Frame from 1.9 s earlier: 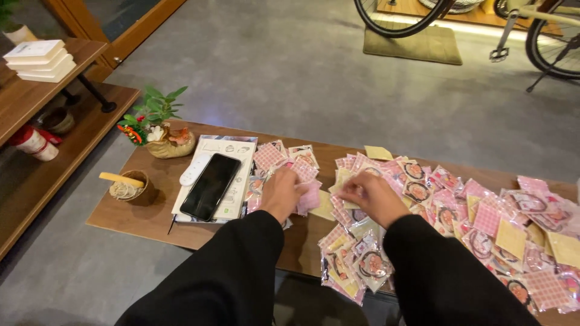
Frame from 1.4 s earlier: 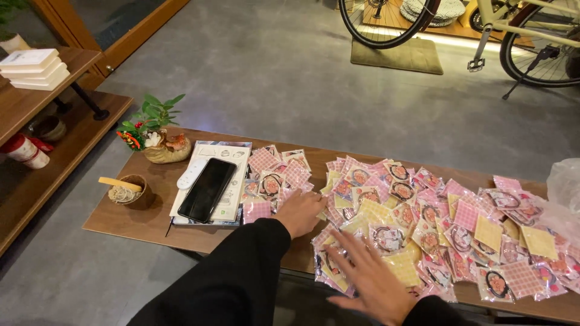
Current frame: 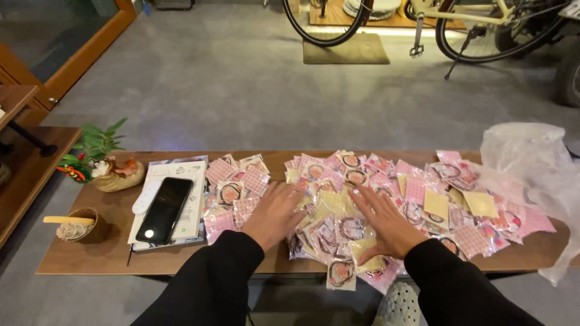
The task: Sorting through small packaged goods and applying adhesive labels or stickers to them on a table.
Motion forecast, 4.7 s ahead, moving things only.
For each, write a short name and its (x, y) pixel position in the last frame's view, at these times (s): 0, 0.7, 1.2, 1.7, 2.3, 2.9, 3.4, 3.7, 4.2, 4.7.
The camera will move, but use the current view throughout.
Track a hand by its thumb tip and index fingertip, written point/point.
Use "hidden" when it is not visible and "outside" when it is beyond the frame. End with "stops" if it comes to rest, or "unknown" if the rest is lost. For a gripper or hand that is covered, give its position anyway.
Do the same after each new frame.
yellow gingham packet: (312, 160) (312, 160) (312, 160) (312, 160) (312, 160) (312, 160) (303, 161) (307, 99) (479, 183) (364, 77)
left hand: (305, 212)/(305, 196) (305, 202)/(300, 202) (293, 200)/(294, 198) (268, 149)/(274, 158) (285, 144)/(269, 158) (280, 142)/(275, 156) (278, 129)/(271, 144) (276, 104)/(277, 120) (383, 198)/(388, 188) (349, 107)/(346, 108)
right hand: (356, 269)/(348, 193) outside unknown

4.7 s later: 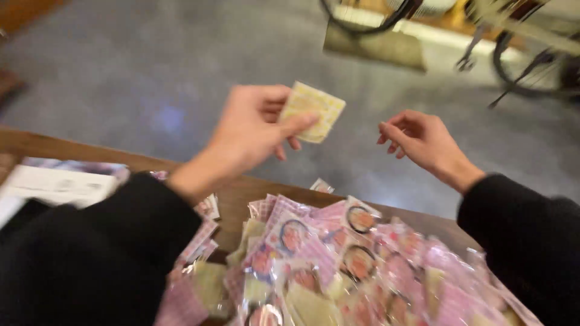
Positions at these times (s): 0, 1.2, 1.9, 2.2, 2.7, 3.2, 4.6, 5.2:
yellow gingham packet: (313, 112) (261, 124) (284, 148) (350, 244) (340, 199) (337, 201) (275, 190) hidden
yellow cartoon packet with blue hair tie: (321, 187) hidden (429, 134) (426, 258) (390, 220) (377, 222) (310, 206) (330, 238)
left hand: (316, 123)/(313, 122) (250, 126)/(256, 127) (279, 167)/(277, 140) (351, 269)/(332, 213) (329, 213)/(321, 192) (318, 216)/(309, 182) (303, 206)/(301, 204) (325, 235)/(320, 269)
right hand: (383, 131)/(383, 142) (323, 162)/(324, 159) (408, 152)/(414, 160) (400, 244)/(416, 237) (373, 225)/(380, 207) (360, 226)/(370, 208) unknown

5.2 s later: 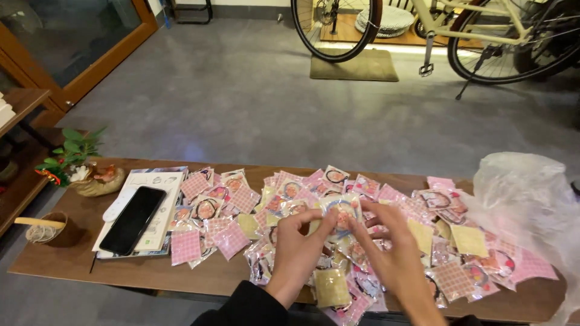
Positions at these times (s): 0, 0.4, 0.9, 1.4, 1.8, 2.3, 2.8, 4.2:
yellow gingham packet: hidden hidden hidden (325, 215) (322, 219) (335, 249) stops
yellow cartoon packet with blue hair tie: (342, 215) (350, 218) (333, 223) (343, 220) (349, 222) (334, 223) (320, 224) (334, 215)
left hand: (337, 210)/(339, 234) (338, 215)/(343, 219) (347, 221)/(348, 224) (333, 218)/(328, 217) (318, 215)/(322, 215) (240, 223)/(233, 226) (319, 218)/(298, 240) (342, 232)/(338, 220)
right hand: (356, 224)/(359, 201) (361, 219)/(363, 215) (340, 245)/(337, 224) (343, 215)/(350, 204) (355, 219)/(352, 221) (341, 219)/(346, 221) (324, 220)/(332, 216) (343, 230)/(341, 203)

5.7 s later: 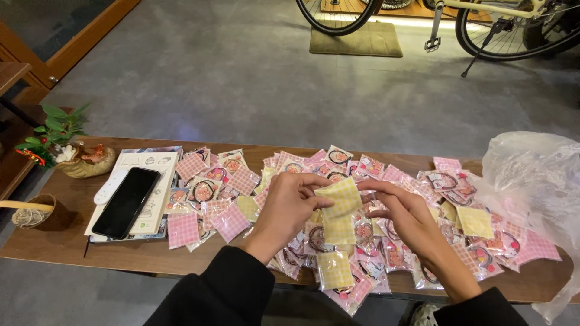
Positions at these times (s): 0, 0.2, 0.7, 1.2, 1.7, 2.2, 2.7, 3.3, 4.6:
yellow cartoon packet with blue hair tie: (339, 197) (341, 201) (349, 192) (352, 180) (359, 188) (361, 188) (357, 188) (342, 202) (483, 219)
left hand: (332, 207)/(333, 188) (323, 203)/(336, 192) (341, 203)/(337, 182) (343, 190)/(339, 187) (348, 199)/(347, 195) (350, 199)/(350, 197) (351, 199)/(350, 194) (348, 190)/(302, 205) (352, 195)/(354, 209)
right hand: (381, 193)/(356, 187) (365, 201)/(350, 206) (403, 181)/(406, 186) (365, 193)/(359, 195) (374, 186)/(367, 197) (368, 188)/(374, 209) (368, 188)/(366, 201) (360, 193)/(355, 201) (475, 222)/(474, 237)

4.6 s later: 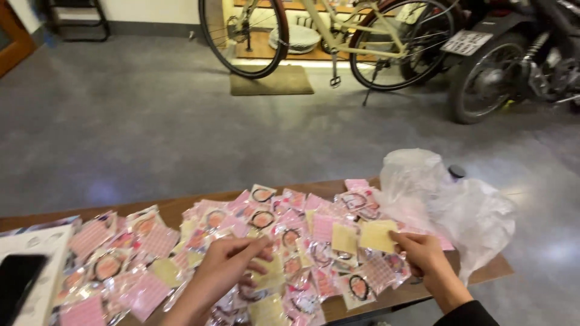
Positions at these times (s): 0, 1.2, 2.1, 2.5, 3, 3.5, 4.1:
yellow cartoon packet with blue hair tie: (378, 235) (431, 176) (390, 188) stops
yellow gingham packet with pink hair tie: (344, 238) (344, 238) (341, 229) (240, 228) (239, 239) (241, 251) (251, 250)
left hand: (269, 237)/(276, 248) (249, 259)/(261, 266) (251, 246)/(261, 251) (251, 227)/(267, 225) (253, 228)/(255, 225) (259, 243)/(267, 237) (259, 248)/(259, 230)
right hand: (387, 232)/(389, 246) (432, 195)/(427, 196) (349, 238)/(344, 239) (264, 260)/(255, 229) (271, 252)/(267, 221) (268, 248)/(269, 231) (280, 233)/(278, 228)

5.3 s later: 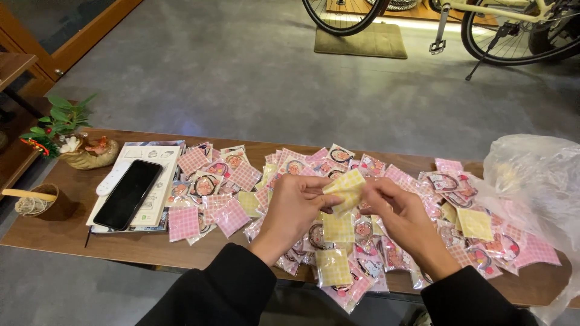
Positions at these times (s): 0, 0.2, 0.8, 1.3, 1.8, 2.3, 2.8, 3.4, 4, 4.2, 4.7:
yellow gingham packet with pink hair tie: (344, 191) (344, 195) (347, 195) (351, 192) (354, 194) (345, 200) (345, 198) (339, 215) (340, 206) (351, 205) (472, 218)
left hand: (344, 201)/(337, 181) (339, 202)/(337, 185) (347, 202)/(344, 190) (346, 194)/(348, 192) (349, 195)/(352, 194) (354, 191)/(354, 190) (340, 179)/(348, 188) (334, 192)/(344, 198) (348, 200)/(350, 197) (360, 203)/(348, 182) (370, 204)/(365, 191)
right hand: (367, 191)/(355, 191) (376, 187)/(369, 189) (388, 178)/(392, 170) (371, 177)/(377, 199) (365, 183)/(362, 191) (359, 191)/(354, 198) (358, 186)/(353, 198) (389, 173)/(354, 187) (348, 197)/(344, 192) (361, 199)/(359, 208) (500, 214)/(492, 222)

